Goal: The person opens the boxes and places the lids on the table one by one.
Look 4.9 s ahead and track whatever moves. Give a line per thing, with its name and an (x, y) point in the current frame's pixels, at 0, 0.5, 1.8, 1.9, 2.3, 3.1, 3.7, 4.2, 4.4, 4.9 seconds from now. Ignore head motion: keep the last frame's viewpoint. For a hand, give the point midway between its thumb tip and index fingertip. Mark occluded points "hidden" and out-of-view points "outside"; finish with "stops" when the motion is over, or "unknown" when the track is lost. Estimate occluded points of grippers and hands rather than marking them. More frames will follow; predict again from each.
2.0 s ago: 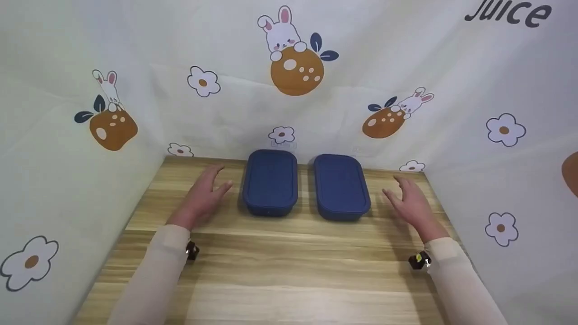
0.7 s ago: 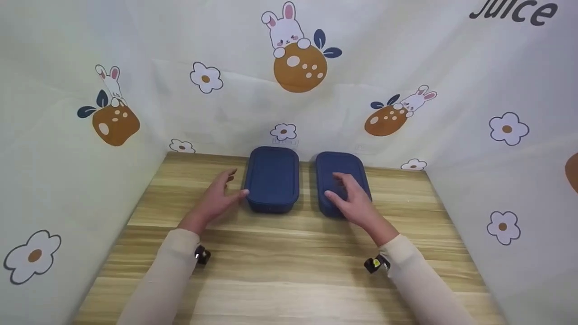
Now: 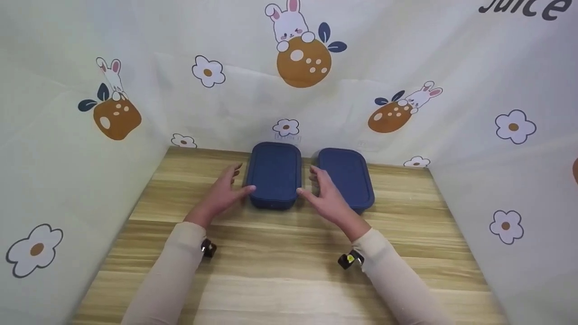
blue rectangular box: (274, 181) (274, 181) (275, 181) (275, 181) (275, 181) (276, 182) (278, 186) (282, 190) (283, 192) (286, 199)
blue box lid: (274, 172) (274, 172) (275, 172) (275, 172) (275, 172) (276, 173) (278, 176) (282, 181) (284, 184) (286, 191)
left hand: (245, 178) (245, 179) (256, 183) (256, 182) (257, 182) (259, 182) (261, 187) (264, 192) (265, 195) (267, 202)
right hand: (301, 180) (291, 181) (286, 185) (287, 185) (288, 185) (288, 186) (291, 191) (296, 198) (297, 201) (301, 208)

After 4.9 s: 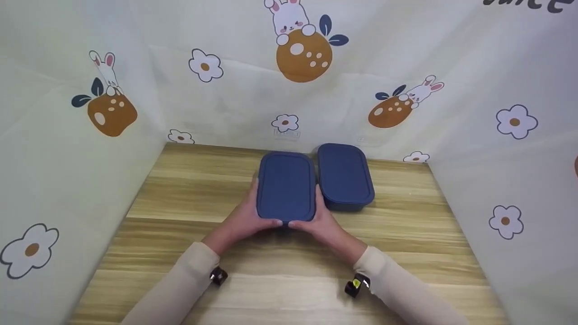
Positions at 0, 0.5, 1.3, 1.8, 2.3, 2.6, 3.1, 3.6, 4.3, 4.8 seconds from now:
blue rectangular box: (286, 196) (289, 204) (291, 210) (291, 213) stops
blue box lid: (286, 187) (289, 195) (291, 202) (291, 205) stops
left hand: (267, 199) (269, 206) (270, 217) (273, 220) stops
right hand: (301, 204) (304, 212) (306, 221) (307, 223) (307, 225) (307, 226) (308, 227) (308, 229) (304, 232) (304, 232)

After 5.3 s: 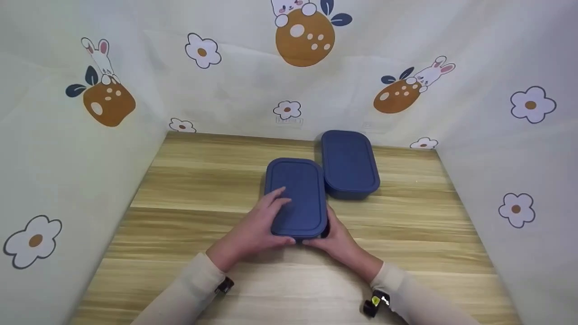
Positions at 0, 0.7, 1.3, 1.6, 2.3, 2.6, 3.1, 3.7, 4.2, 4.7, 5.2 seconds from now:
left hand: (289, 223) (298, 235) (298, 238) (299, 238) (300, 237) (295, 238) (295, 238) (296, 237) stops

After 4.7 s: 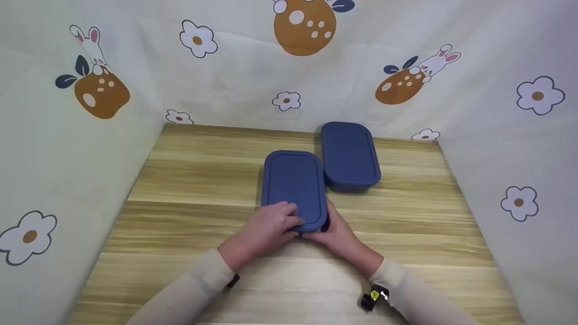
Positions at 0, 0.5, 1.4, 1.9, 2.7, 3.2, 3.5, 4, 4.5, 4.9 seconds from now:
blue box lid: (294, 190) (295, 189) (294, 183) (293, 182) (293, 174) (291, 167) (287, 164) (282, 159) (268, 150) (258, 147)
left hand: (297, 231) (299, 231) (297, 217) (297, 211) (297, 200) (290, 194) (284, 189) (273, 180) (257, 170) (240, 162)

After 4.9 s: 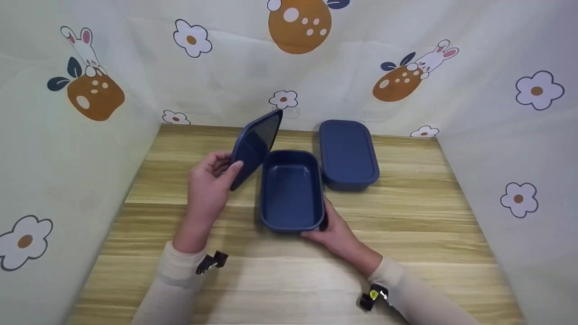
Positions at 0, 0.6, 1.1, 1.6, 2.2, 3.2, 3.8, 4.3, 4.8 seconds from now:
blue box lid: (255, 147) (233, 147) (214, 132) (194, 130) (196, 128) (194, 133) (196, 138) (198, 141) (199, 142)
left hand: (236, 163) (206, 162) (188, 156) (178, 154) (179, 148) (180, 149) (179, 151) (182, 154) (184, 155)

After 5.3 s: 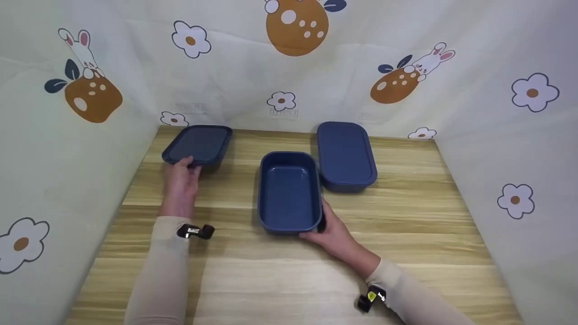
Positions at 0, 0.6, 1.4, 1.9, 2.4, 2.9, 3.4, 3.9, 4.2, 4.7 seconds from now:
left hand: (182, 156) (179, 160) (174, 161) (175, 164) (174, 165) (221, 176) (258, 212) (267, 212) stops

